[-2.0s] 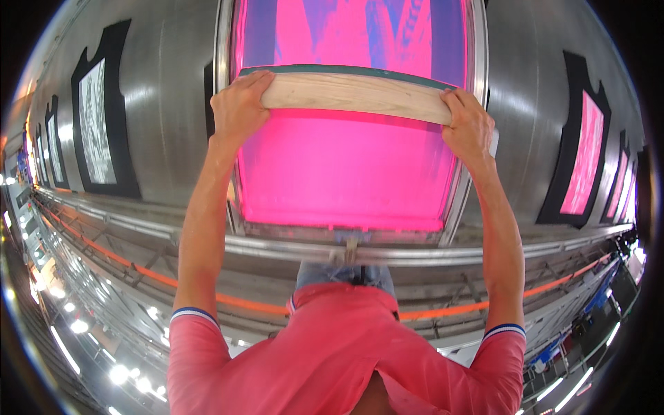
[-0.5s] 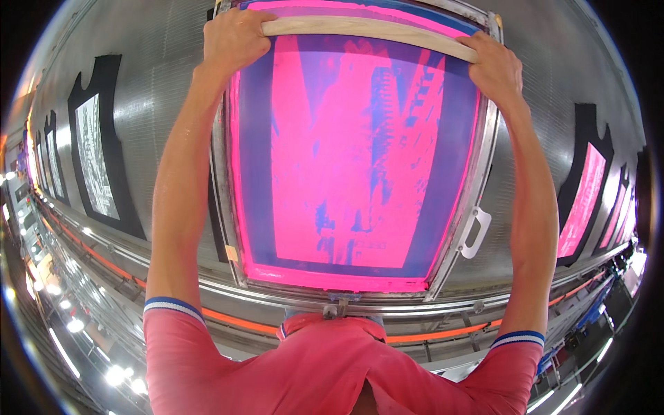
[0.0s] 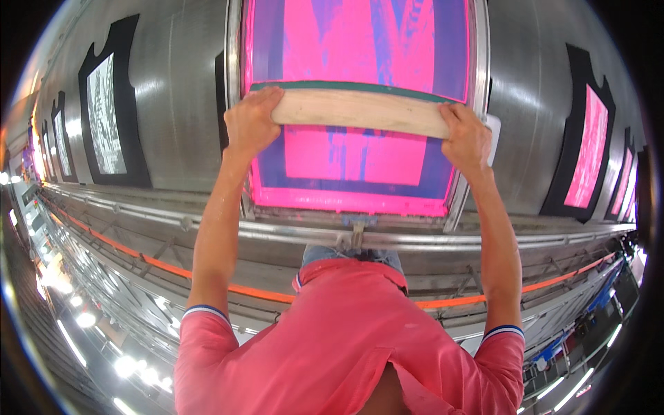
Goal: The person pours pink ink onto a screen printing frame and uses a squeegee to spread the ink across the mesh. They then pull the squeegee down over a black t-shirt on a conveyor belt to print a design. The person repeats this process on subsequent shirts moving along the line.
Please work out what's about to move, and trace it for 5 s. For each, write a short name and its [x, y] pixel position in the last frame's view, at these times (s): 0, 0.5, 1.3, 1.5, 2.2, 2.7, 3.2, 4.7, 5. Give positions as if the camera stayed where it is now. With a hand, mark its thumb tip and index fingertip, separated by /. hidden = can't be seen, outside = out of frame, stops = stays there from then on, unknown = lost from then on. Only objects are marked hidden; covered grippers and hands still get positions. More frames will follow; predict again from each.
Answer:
wooden squeegee: [361, 109] [356, 200] [349, 165] [351, 145] outside [366, 55] [344, 216] [124, 185] [123, 185]
metal screen printing frame with pink mesh: [358, 78] [358, 78] [358, 78] [359, 67] [366, 64] [366, 74] [351, 90] [119, 101] [119, 102]
left hand: [268, 112]/[280, 92] [277, 202]/[286, 185] [328, 171]/[332, 160] [319, 150]/[327, 134] outside [346, 58]/[356, 47] [335, 221]/[342, 203] [116, 190]/[116, 183] [114, 188]/[115, 181]
right hand: [453, 135]/[443, 109] [428, 214]/[426, 194] [486, 116]/[489, 108] [487, 121]/[485, 113] [499, 138]/[494, 132] [503, 124]/[498, 121] [509, 107]/[507, 104] [148, 106]/[156, 100] [144, 109]/[150, 103]

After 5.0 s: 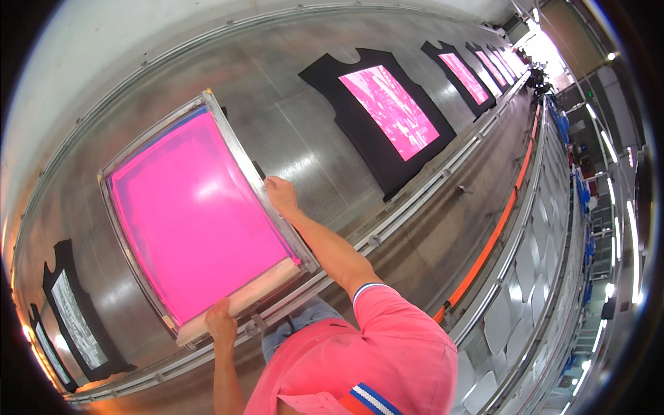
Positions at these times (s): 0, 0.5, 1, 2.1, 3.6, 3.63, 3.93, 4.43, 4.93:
wooden squeegee: [241, 301] [237, 303] [206, 265] [173, 185] [163, 153] [165, 154] [167, 168] [213, 266] [235, 298]
left hand: [225, 314]/[226, 302] [222, 316]/[223, 303] [195, 278]/[196, 264] [136, 219]/[137, 205] [127, 188]/[131, 180] [127, 186]/[131, 177] [129, 199]/[134, 187] [174, 299]/[173, 280] [201, 328]/[193, 317]
right hand: [267, 181]/[265, 181] [260, 183]/[259, 184] [266, 186]/[263, 188] [221, 155]/[213, 153] [214, 124]/[208, 125] [215, 123]/[209, 124] [216, 135]/[207, 135] [267, 234]/[252, 228] [285, 277]/[274, 268]

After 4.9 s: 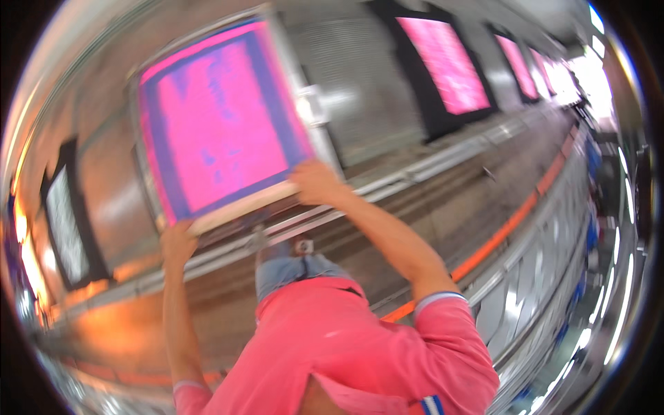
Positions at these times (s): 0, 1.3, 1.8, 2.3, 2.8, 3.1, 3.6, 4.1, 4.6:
wooden squeegee: [245, 206] [214, 112] [197, 41] [202, 55] [230, 177] [251, 231] [332, 107] [375, 87] [370, 85]
metal screen printing frame with pink mesh: [223, 119] [221, 122] [220, 116] [221, 117] [222, 129] [222, 131] [304, 97] [403, 107] [412, 123]
left hand: [198, 235]/[192, 221] [170, 131]/[173, 127] [179, 50]/[183, 43] [185, 63]/[197, 53] [212, 187]/[218, 170] [236, 243]/[237, 222] [341, 130]/[320, 128] [385, 91]/[355, 68] [376, 82]/[345, 64]
right hand: [306, 194]/[296, 182] [315, 102]/[315, 98] [331, 102]/[329, 99] [329, 97]/[331, 97] [315, 84]/[318, 87] [315, 80]/[319, 80] [429, 79]/[427, 77] [515, 153]/[512, 152] [511, 193]/[511, 193]

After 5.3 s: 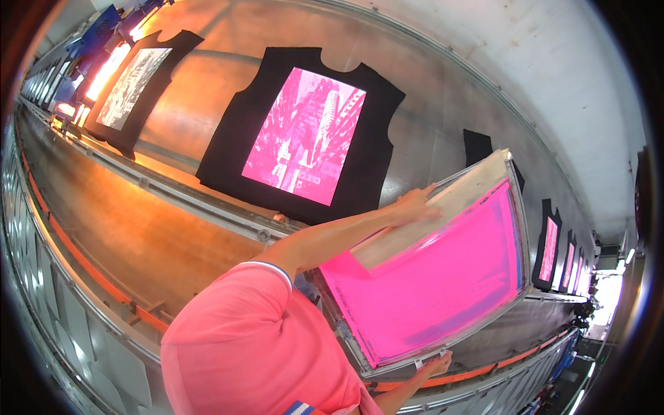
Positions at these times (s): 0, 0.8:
wooden squeegee: [436, 213] [174, 227]
metal screen printing frame with pink mesh: [431, 272] [280, 233]
left hand: [438, 217]/[431, 187] [173, 237]/[177, 220]
right hand: [451, 353]/[448, 350] [413, 252]/[414, 249]

